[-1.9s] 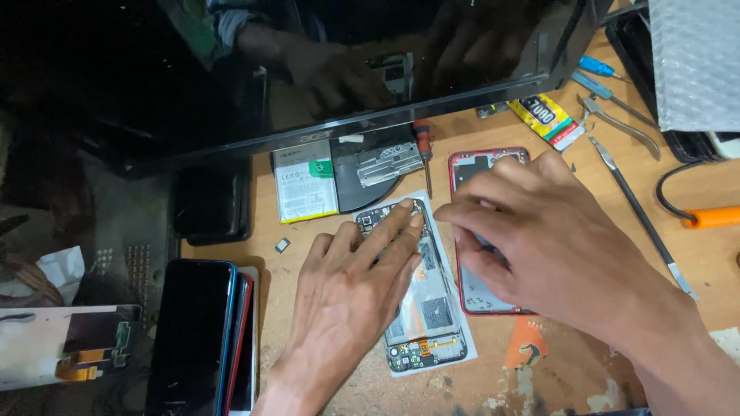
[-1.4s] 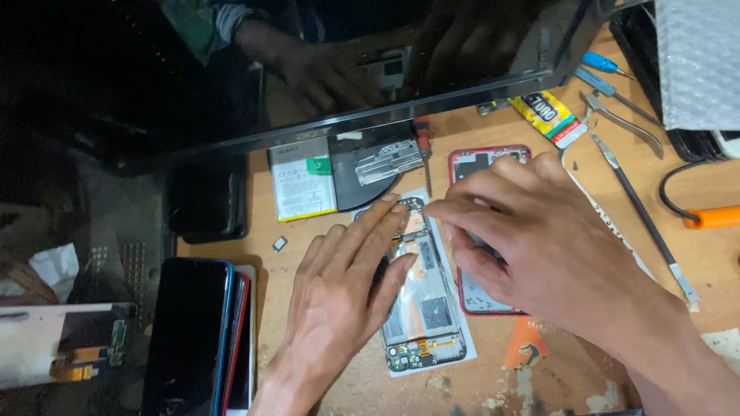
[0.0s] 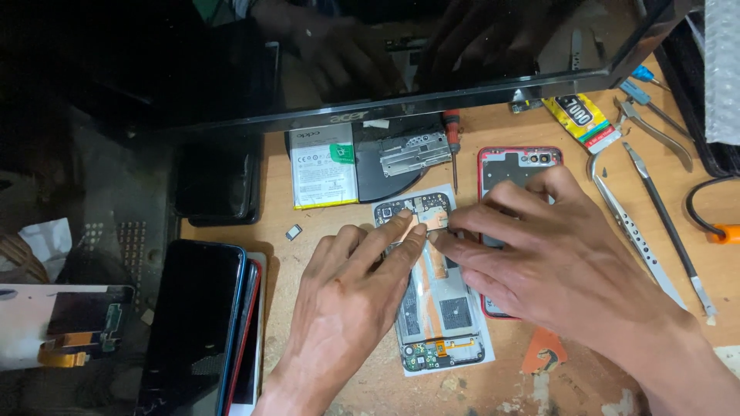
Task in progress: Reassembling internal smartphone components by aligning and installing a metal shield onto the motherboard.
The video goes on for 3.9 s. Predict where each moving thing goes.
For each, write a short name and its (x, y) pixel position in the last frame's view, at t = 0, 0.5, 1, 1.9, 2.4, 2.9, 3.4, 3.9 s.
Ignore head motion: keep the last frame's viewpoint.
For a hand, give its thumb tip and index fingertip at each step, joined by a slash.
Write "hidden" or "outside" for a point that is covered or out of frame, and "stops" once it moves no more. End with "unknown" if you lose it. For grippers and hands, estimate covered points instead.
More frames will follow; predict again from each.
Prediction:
right hand: (460, 251)/(451, 235) (465, 247)/(445, 243) (474, 232)/(443, 233) (476, 240)/(451, 230) (469, 248)/(445, 236) (476, 250)/(439, 243) (463, 253)/(422, 243) (462, 248)/(426, 246)

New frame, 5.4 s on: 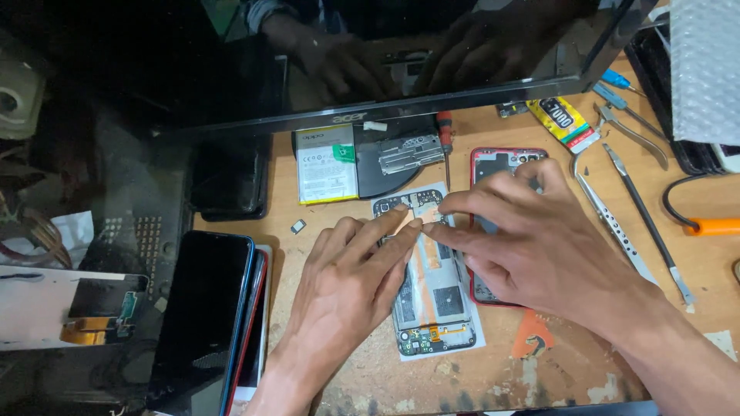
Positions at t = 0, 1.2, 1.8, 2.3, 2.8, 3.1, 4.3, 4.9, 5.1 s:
left hand: (404, 256)/(418, 223) (410, 256)/(415, 227) (393, 246)/(392, 212) (394, 245)/(395, 209) (402, 253)/(407, 216) (407, 259)/(410, 223) (458, 394)/(438, 328) (432, 387)/(427, 336) (429, 387)/(423, 334)
right hand: (474, 242)/(433, 235) (461, 244)/(428, 237) (471, 232)/(416, 201) (455, 228)/(415, 200) (465, 237)/(426, 230) (473, 235)/(425, 239) (506, 299)/(502, 268) (550, 342)/(547, 326) (547, 344)/(541, 323)

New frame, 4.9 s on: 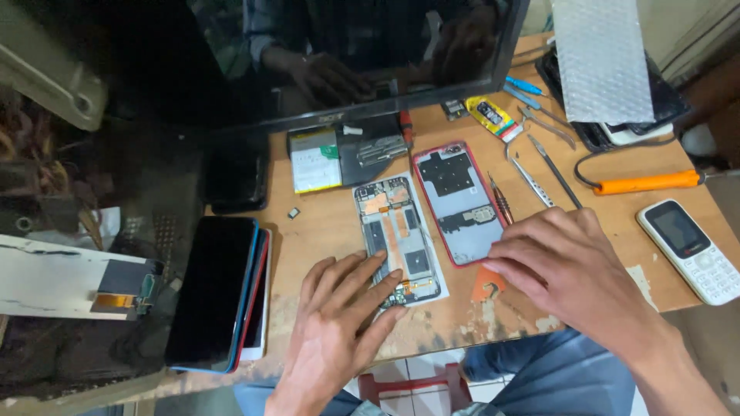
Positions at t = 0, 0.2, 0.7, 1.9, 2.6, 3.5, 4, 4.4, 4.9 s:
small black and silver shield plate: (467, 218) (467, 218) (467, 225) (444, 253) (454, 240) (492, 202) (550, 173) (543, 174) (539, 178)
left hand: (403, 310)/(397, 273) (401, 311)/(395, 271) (400, 320)/(386, 270) (398, 305)/(395, 276) (397, 306)/(411, 278) (414, 243)/(415, 196) (420, 237)/(413, 198) (415, 240)/(408, 200) (401, 239)/(419, 221)
right hand: (493, 271)/(490, 261) (488, 269)/(484, 256) (477, 239)/(468, 210) (456, 275)/(457, 241) (457, 257)/(469, 232) (498, 217)/(507, 203) (550, 196)/(565, 184) (545, 198)/(560, 186) (543, 199)/(558, 189)

